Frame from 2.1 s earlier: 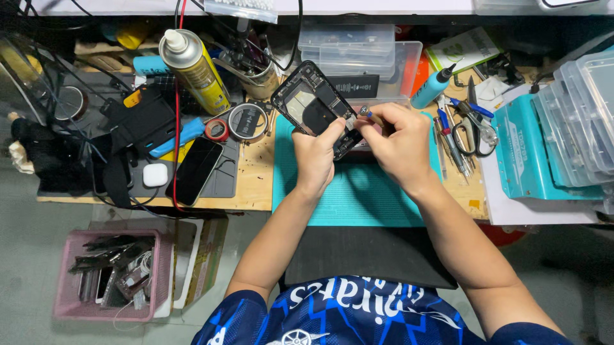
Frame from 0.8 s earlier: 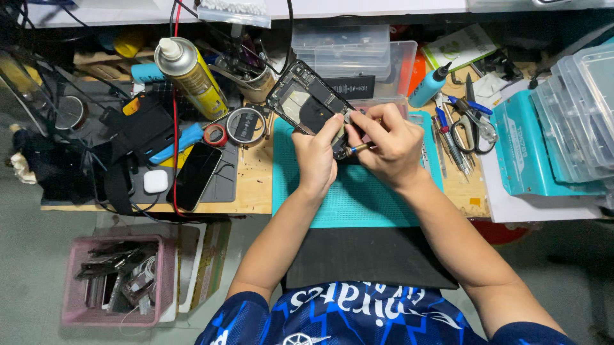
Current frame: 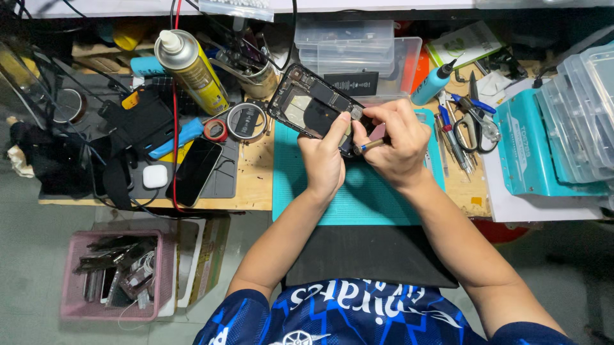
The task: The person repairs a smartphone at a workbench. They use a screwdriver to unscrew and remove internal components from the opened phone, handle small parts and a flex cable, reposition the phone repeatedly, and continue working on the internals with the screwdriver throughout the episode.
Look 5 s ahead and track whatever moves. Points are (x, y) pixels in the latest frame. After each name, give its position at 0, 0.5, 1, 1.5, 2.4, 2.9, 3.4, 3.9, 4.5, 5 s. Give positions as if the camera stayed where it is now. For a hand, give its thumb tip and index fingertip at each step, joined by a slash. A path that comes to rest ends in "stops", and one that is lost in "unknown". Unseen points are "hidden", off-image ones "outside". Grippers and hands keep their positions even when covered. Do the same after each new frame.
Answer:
opened black smartphone: (318, 109) (319, 109) (320, 109) (318, 111) (321, 112) (320, 115) (318, 114) (320, 116) (314, 119) (313, 122)
precision screwdriver with blue ring: (372, 145) (374, 146) (375, 144) (374, 146) (366, 151) (400, 131) (373, 149) (362, 159) stops
small silver phone module with flex cable: (357, 112) (359, 113) (358, 113) (355, 114) (357, 113) (371, 105) (361, 115) (355, 114) (350, 118) (350, 118)
left hand: (344, 117)/(340, 110) (347, 118)/(345, 113) (347, 119)/(345, 112) (340, 121)/(339, 114) (349, 125)/(348, 98) (344, 125)/(343, 99) (345, 126)/(345, 98) (350, 126)/(343, 103) (342, 126)/(328, 100) (343, 128)/(325, 98)
right hand: (357, 120)/(369, 111) (359, 122)/(372, 113) (358, 122)/(371, 110) (355, 124)/(367, 110) (360, 122)/(363, 114) (381, 108)/(383, 106) (367, 117)/(372, 113) (357, 128)/(360, 120) stops

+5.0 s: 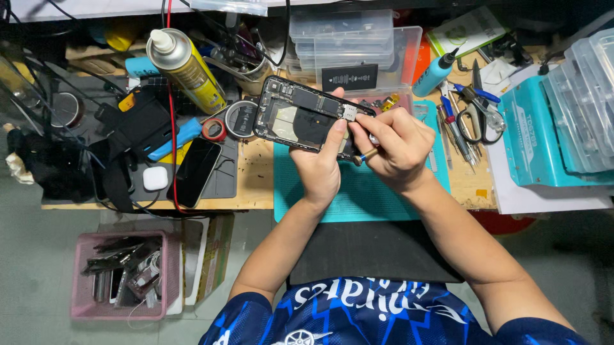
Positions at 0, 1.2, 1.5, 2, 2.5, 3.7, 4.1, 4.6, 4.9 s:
opened black smartphone: (312, 118) (309, 119) (310, 117) (314, 118) (313, 119) (305, 118) (320, 102) (368, 71) (390, 78)
precision screwdriver with blue ring: (367, 155) (370, 155) (371, 154) (368, 157) (370, 155) (365, 148) (386, 121) (426, 112) (430, 98)
left hand: (342, 123)/(324, 93) (340, 125)/(322, 96) (343, 124)/(326, 97) (347, 126)/(340, 106) (346, 127)/(338, 108) (334, 121)/(321, 104) (343, 117)/(341, 105) (387, 102)/(379, 81) (397, 112)/(392, 83)
right hand: (354, 124)/(360, 115) (352, 126)/(355, 110) (357, 121)/(360, 107) (356, 123)/(360, 114) (355, 125)/(355, 112) (347, 124)/(346, 109) (359, 117)/(360, 116) (399, 103)/(393, 103) (400, 106)/(399, 102)

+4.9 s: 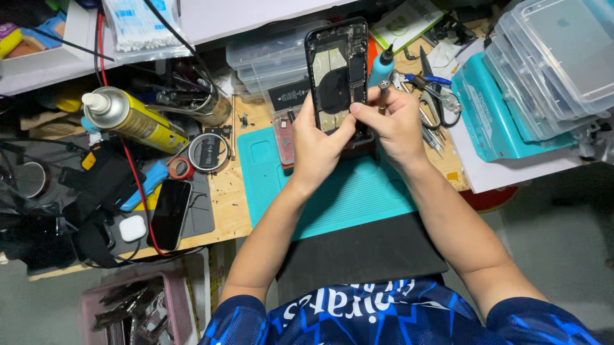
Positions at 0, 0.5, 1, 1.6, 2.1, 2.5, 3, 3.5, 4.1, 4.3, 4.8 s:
precision screwdriver with blue ring: (383, 94) (390, 94) (400, 92) (393, 90) (389, 88) (386, 90) stops
left hand: (353, 115)/(342, 87) (360, 112)/(350, 89) (369, 112)/(359, 90) (363, 112)/(351, 88) (358, 112)/(346, 92) (355, 113)/(342, 91) (355, 115)/(341, 97) (354, 118)/(339, 97) stops
right hand: (356, 107)/(355, 103) (366, 106)/(361, 106) (375, 107)/(370, 108) (368, 106)/(361, 106) (363, 103)/(356, 106) (362, 105)/(354, 106) (360, 108)/(352, 108) (359, 108)/(354, 111) (360, 109)/(355, 112) (359, 110)/(352, 112) (356, 108)/(349, 108)

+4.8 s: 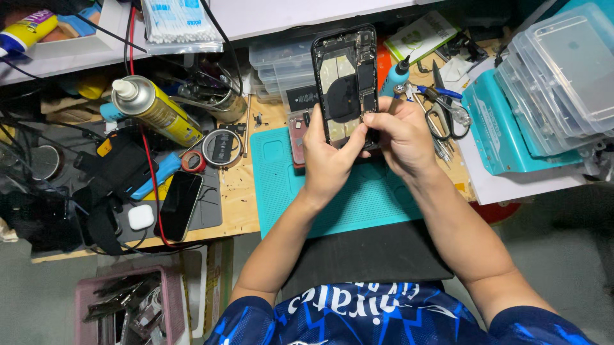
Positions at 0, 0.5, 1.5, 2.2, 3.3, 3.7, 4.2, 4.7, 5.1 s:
opened black smartphone: (346, 89) (320, 98) (301, 110) (260, 124) (256, 134) (260, 141) (288, 139) (299, 127) (299, 119)
precision screwdriver with blue ring: (396, 100) (390, 104) (373, 98) (393, 100) (313, 132) (313, 131) (377, 116) (381, 114) (373, 116)
left hand: (363, 125)/(351, 104) (350, 119)/(344, 107) (328, 116)/(328, 111) (283, 126)/(273, 118) (279, 137)/(268, 128) (283, 146)/(272, 132) (321, 144)/(322, 134) (334, 136)/(327, 125) (332, 130)/(327, 121)
right hand: (369, 115)/(362, 114) (363, 115)/(356, 105) (350, 109)/(348, 103) (377, 101)/(386, 100) (310, 132)/(312, 124) (313, 137)/(315, 130) (351, 126)/(353, 114) (355, 121)/(358, 112) (350, 122)/(351, 114)

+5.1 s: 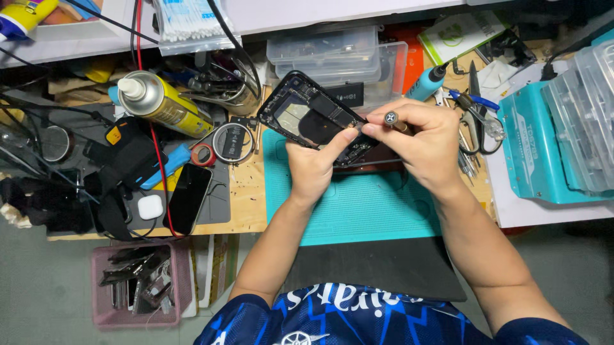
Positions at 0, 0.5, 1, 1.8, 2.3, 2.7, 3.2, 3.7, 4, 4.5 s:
opened black smartphone: (316, 118) (315, 116) (315, 111) (310, 108) (322, 103) (323, 100) (288, 97) (277, 93) (273, 100) (282, 104)
precision screwdriver with blue ring: (397, 124) (391, 124) (393, 119) (375, 111) (374, 102) (375, 101) (400, 67) (403, 103) (357, 122) (353, 118)
left hand: (351, 133)/(346, 122) (348, 130)/(345, 120) (344, 121)/(341, 112) (336, 129)/(336, 120) (344, 123)/(344, 116) (344, 121)/(343, 113) (312, 115)/(315, 108) (293, 110)/(299, 102) (292, 115)/(298, 109) (298, 121)/(305, 114)
right hand: (371, 128)/(373, 119) (367, 139)/(369, 128) (366, 130)/(369, 120) (354, 120)/(356, 120) (355, 116)/(352, 109) (354, 115)/(351, 110) (385, 79)/(376, 77) (391, 107)/(394, 103) (345, 128)/(349, 117) (339, 120)/(347, 114)

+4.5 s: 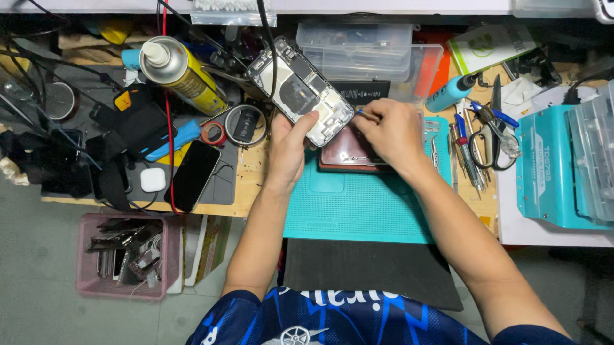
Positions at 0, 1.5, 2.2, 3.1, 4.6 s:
opened black smartphone: (300, 92) (341, 98) (339, 95) (333, 94) (332, 92)
precision screwdriver with blue ring: (368, 116) (414, 101) (399, 100) (403, 91) (410, 85)
left hand: (314, 111)/(322, 105) (365, 108)/(370, 93) (363, 109)/(365, 93) (360, 104)/(363, 93) (359, 103)/(362, 87)
right hand: (354, 116)/(363, 111) (390, 106)/(395, 80) (389, 109)/(383, 87) (376, 93)/(389, 96) (380, 95)/(404, 110)

